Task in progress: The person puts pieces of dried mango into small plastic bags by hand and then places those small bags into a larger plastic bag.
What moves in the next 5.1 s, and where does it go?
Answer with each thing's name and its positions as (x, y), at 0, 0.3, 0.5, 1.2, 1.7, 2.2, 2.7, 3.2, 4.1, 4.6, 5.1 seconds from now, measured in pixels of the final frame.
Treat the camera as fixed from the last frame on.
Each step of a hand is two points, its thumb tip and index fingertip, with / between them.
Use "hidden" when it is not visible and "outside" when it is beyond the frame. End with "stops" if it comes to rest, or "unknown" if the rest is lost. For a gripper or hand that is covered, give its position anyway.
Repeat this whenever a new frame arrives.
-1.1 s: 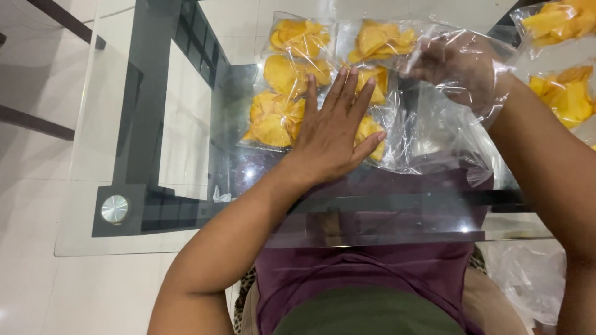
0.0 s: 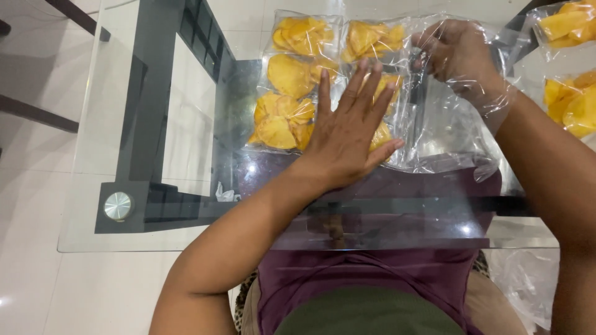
large clear plastic bag of mango packets: (372, 95) (375, 97) (377, 97) (379, 102) (366, 120) (351, 135) (346, 136) (343, 124) (326, 108) (309, 116) (309, 107)
small clear bag of dried mango: (375, 41) (380, 42) (380, 42) (386, 48) (382, 67) (374, 89) (373, 99) (375, 102) (377, 106) (372, 107) (367, 109)
left hand: (402, 141)/(394, 83) (405, 151)/(402, 101) (400, 154)/(403, 104) (408, 180)/(412, 171) (338, 198)/(344, 190) (308, 219)/(307, 213) (287, 211)/(287, 204) (262, 182)/(255, 176) (254, 138)/(259, 154) (253, 142)/(256, 154) (249, 143)/(260, 153)
right hand: (414, 39)/(420, 44) (447, 65)/(449, 46) (504, 70)/(510, 78) (516, 76)/(514, 63) (506, 126)/(492, 98) (455, 145)/(451, 121) (447, 138)/(448, 133) (445, 105)/(451, 102) (421, 64)/(432, 63) (234, 118)/(243, 101) (335, 23)/outside

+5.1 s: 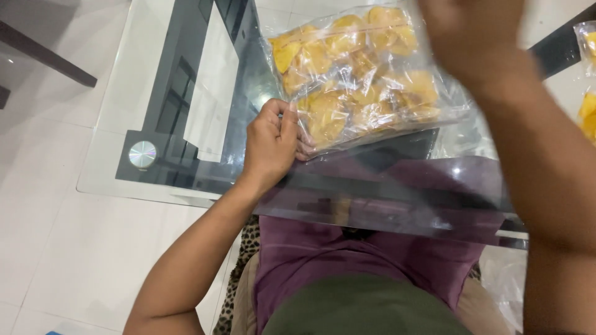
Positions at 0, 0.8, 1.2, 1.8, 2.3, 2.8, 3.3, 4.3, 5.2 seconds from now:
large clear plastic bag of mango packets: (359, 79) (360, 82) (374, 86) (387, 78) (388, 77) (381, 75) (389, 63) (402, 70) outside
small clear bag of dried mango: (412, 91) (415, 89) (423, 103) (431, 102) (434, 103) (421, 104) hidden hidden hidden
left hand: (293, 106)/(299, 120) (287, 106)/(291, 119) (292, 104)/(293, 112) (386, 119)/(372, 74) (367, 104)/(352, 62) (285, 104)/(313, 72) (297, 91)/(313, 70) (338, 66)/(331, 58) outside
right hand: outside (464, 65)/(467, 74) (459, 79)/(462, 96) (461, 86)/(464, 107) (473, 90)/(452, 53) (452, 108)/(437, 68) (473, 96)/(452, 59) (469, 81)/(465, 65) outside

